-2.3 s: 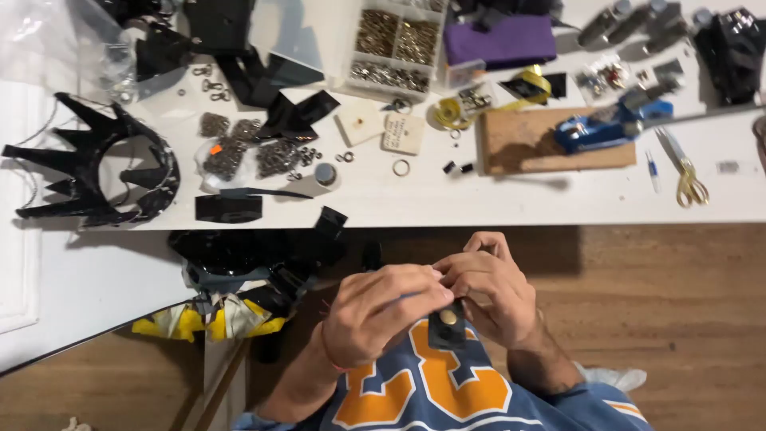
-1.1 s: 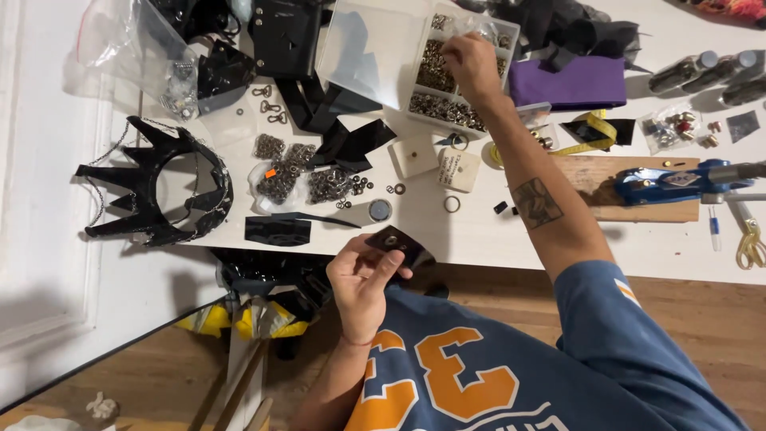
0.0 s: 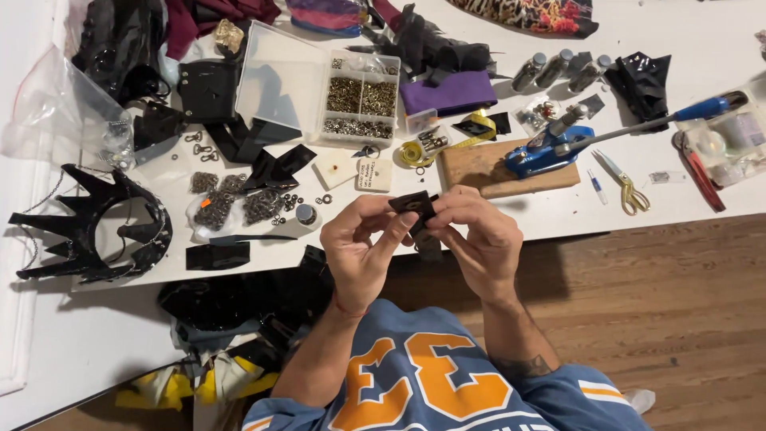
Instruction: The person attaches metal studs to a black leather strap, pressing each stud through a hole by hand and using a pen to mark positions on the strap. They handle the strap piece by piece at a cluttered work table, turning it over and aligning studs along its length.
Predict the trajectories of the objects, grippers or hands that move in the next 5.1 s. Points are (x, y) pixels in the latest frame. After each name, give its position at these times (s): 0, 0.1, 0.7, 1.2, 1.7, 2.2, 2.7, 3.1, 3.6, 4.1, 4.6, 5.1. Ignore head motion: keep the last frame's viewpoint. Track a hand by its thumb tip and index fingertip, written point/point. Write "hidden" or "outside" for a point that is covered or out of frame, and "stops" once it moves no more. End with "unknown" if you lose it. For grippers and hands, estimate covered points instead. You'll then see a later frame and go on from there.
black leather strap: (416, 215) (425, 218) (441, 218) (464, 315) (497, 356) (494, 369) (498, 364) (494, 368) (478, 362) (490, 355) (491, 366) (486, 349)
left hand: (409, 219)/(402, 210) (419, 222)/(411, 213) (439, 230)/(428, 211) (446, 312)/(454, 304) (490, 347)/(490, 359) (473, 346)/(484, 366) (485, 358)/(493, 375) (499, 366)/(492, 387) (474, 427)/outside (489, 368)/(492, 379) (482, 383)/(484, 380) (480, 352)/(489, 374)
right hand: (429, 231)/(437, 221) (434, 235)/(442, 223) (442, 229)/(455, 221) (488, 301)/(503, 298) (535, 351)/(541, 340) (499, 346)/(511, 354) (514, 369)/(517, 364) (515, 392)/(522, 379) (493, 357)/(499, 358) (504, 359)/(511, 354) (501, 361)/(504, 358) (504, 346)/(495, 352)

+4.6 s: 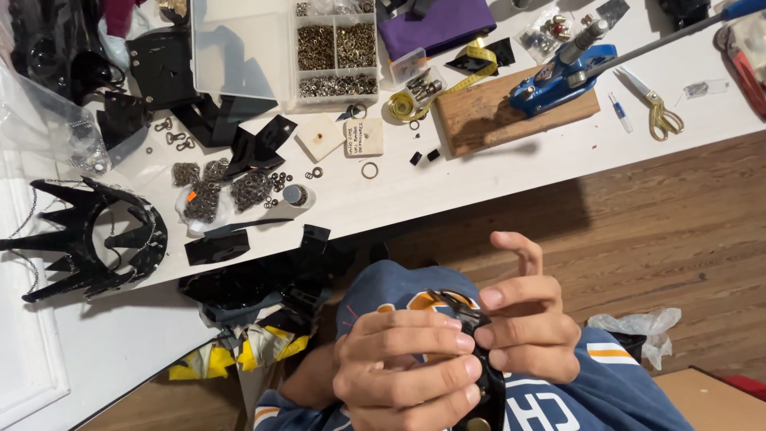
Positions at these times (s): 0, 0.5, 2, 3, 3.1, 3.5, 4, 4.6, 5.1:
black leather strap: (485, 365) (479, 345) (462, 358) (393, 182) (389, 170) (370, 150) (384, 157) (328, 153) (276, 138)
left hand: (472, 391)/(474, 389) (468, 355)/(481, 379) (447, 367)/(448, 364) (381, 196)/(350, 147) (385, 196)/(343, 141) (372, 164)/(344, 128) (380, 153)/(368, 132) (310, 162)/(308, 163) (288, 147)/(273, 134)
right hand: (498, 355)/(503, 349) (501, 338)/(493, 339) (464, 326)/(475, 324) (412, 198)/(413, 196) (406, 189)/(407, 187) (380, 154)/(387, 145) (355, 36)/(356, 26) (328, 45)/(323, 46) (329, 49)/(327, 47)

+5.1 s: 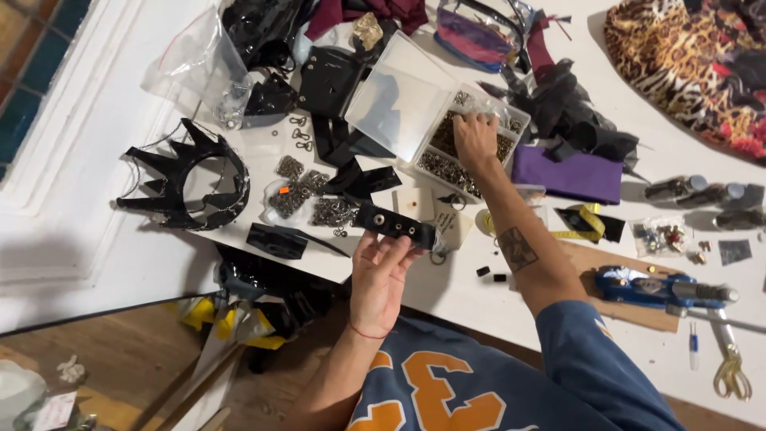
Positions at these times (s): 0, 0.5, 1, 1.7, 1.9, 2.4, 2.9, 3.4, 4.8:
black leather strap: (397, 226) (399, 228) (425, 233) (568, 293) (587, 307) (670, 352) (705, 412) outside outside
small metal stud: (412, 230) hidden hidden (591, 307) (609, 317) hidden hidden hidden hidden
small metal stud: hidden hidden hidden (616, 350) (652, 371) hidden hidden hidden hidden
left hand: (403, 239)/(398, 221) (395, 230)/(401, 216) (427, 243)/(427, 240) (585, 332)/(581, 286) (599, 337)/(597, 312) (634, 375)/(641, 349) (680, 413)/(696, 392) outside outside
right hand: (461, 130)/(461, 127) (467, 134)/(461, 129) (520, 192)/(521, 191) (643, 359)/(654, 355) (674, 389)/(691, 386) (691, 398)/(726, 412) (681, 394)/(724, 398) outside outside

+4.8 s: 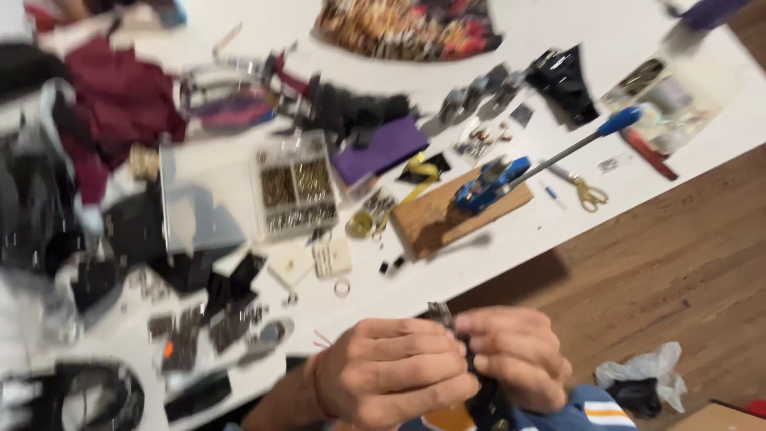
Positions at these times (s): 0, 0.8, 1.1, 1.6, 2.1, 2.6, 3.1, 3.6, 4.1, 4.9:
black leather strap: (479, 381) outside outside outside outside outside outside outside outside outside
left hand: (452, 386)/(464, 373) outside outside outside outside outside outside outside outside outside
right hand: (487, 376)/(506, 353) (498, 428)/outside outside outside outside outside outside outside outside outside

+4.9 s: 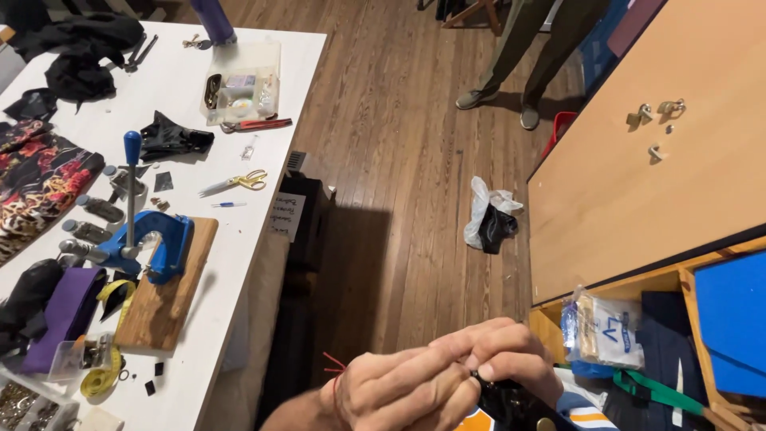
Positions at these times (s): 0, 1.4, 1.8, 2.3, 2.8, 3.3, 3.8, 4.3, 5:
black leather strap: (517, 405) outside outside outside outside outside outside (266, 328) (400, 165)
left hand: (462, 365)/(464, 364) outside outside outside outside outside (89, 413)/(84, 399) (231, 319)/(212, 294) (401, 161)/(396, 152)
right hand: (477, 391)/(493, 367) outside/(295, 428) outside outside outside outside (166, 402)/(176, 375) (286, 308)/(283, 299) outside

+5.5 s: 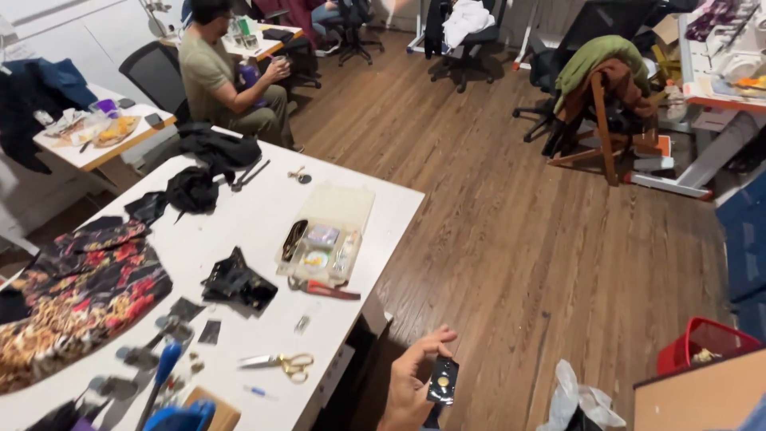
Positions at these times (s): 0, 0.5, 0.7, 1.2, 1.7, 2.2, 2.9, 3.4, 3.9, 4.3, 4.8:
black leather strap: (443, 381) (467, 263) (477, 243) (444, 206) (365, 350) outside outside outside outside outside outside
small metal stud: hidden hidden hidden (450, 208) (372, 350) outside outside outside outside outside outside
small metal stud: hidden hidden hidden (457, 211) (381, 352) outside outside outside outside outside outside
left hand: (451, 368)/(448, 355) (473, 253)/(465, 244) (484, 232)/(475, 226) (452, 208)/(443, 199) (347, 356)/(356, 354) outside outside outside outside outside outside

